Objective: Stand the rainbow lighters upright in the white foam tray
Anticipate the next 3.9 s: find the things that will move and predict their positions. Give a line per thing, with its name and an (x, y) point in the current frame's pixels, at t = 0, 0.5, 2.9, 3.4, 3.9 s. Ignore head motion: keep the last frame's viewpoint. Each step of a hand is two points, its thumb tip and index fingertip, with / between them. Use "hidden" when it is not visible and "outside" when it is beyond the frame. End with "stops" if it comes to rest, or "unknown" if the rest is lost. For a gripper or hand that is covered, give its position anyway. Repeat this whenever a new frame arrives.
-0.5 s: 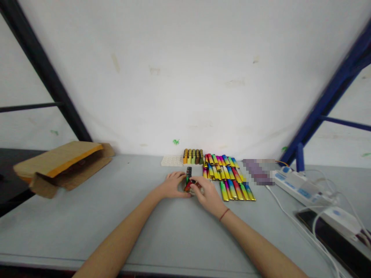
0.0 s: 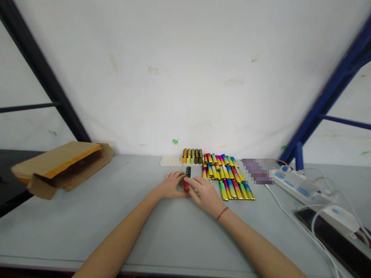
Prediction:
green rainbow lighter: (223, 190) (218, 184) hidden hidden (208, 177)
right hand: (190, 187)/(184, 181) (220, 185)/(221, 186) unknown

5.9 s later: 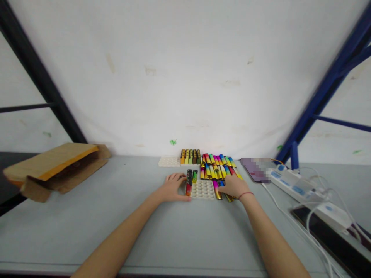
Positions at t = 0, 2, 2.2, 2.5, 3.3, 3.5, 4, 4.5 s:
blue rainbow lighter: hidden (217, 174) (215, 174) (212, 175) (203, 175) (197, 179) (195, 180) (194, 178)

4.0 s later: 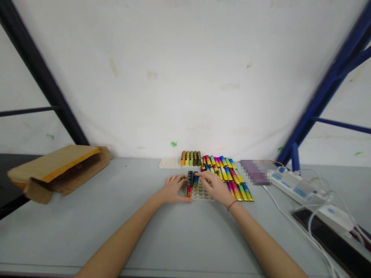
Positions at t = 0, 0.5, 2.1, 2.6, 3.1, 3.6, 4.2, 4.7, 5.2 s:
magenta rainbow lighter: hidden (218, 188) hidden (221, 176) (211, 177) (196, 184) stops
right hand: (203, 177)/(196, 175) (217, 187)/(218, 189) unknown

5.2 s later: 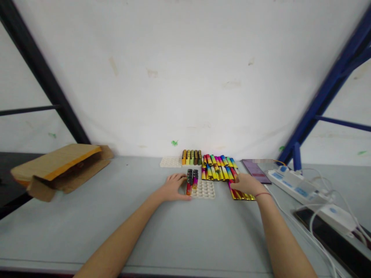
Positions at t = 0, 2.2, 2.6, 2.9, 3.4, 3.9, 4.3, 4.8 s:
red rainbow lighter: (240, 190) (225, 175) (216, 177) (200, 182) (195, 186) stops
magenta rainbow lighter: (233, 192) (233, 192) (233, 192) (233, 192) (233, 192) (234, 191) (235, 191) (225, 183)
right hand: (232, 184)/(237, 187) (227, 166)/(226, 175) (213, 167)/(214, 171) (201, 177)/(202, 178) (198, 183)/(197, 179) (223, 184)/(225, 184) (232, 186)/(233, 182) (223, 186)/(223, 185)

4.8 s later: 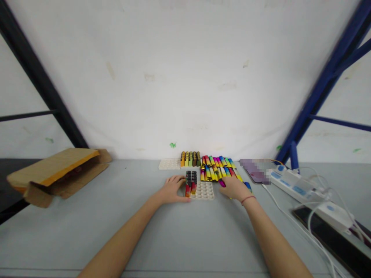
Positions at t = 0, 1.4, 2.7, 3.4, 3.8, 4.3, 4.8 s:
magenta rainbow lighter: (223, 184) (220, 175) (218, 174) (194, 189) stops
right hand: (222, 187)/(222, 186) (220, 170)/(217, 173) (219, 166)/(217, 173) (195, 190)/(194, 186) (198, 186)/(196, 184) (235, 185)/(237, 182) (237, 190)/(236, 184)

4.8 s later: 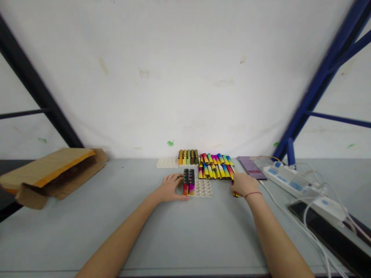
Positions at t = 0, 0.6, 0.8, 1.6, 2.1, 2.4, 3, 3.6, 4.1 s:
pink rainbow lighter: (235, 190) (215, 180) (214, 175) (216, 173) (219, 172) (220, 173) (224, 172) (202, 178) (196, 180)
right hand: (235, 187)/(234, 181) (218, 183)/(215, 182) (211, 175)/(211, 176) (216, 162)/(214, 174) (221, 165)/(218, 174) (220, 167)/(219, 175) (226, 164)/(223, 172) (205, 169)/(205, 169) (199, 174)/(195, 173)

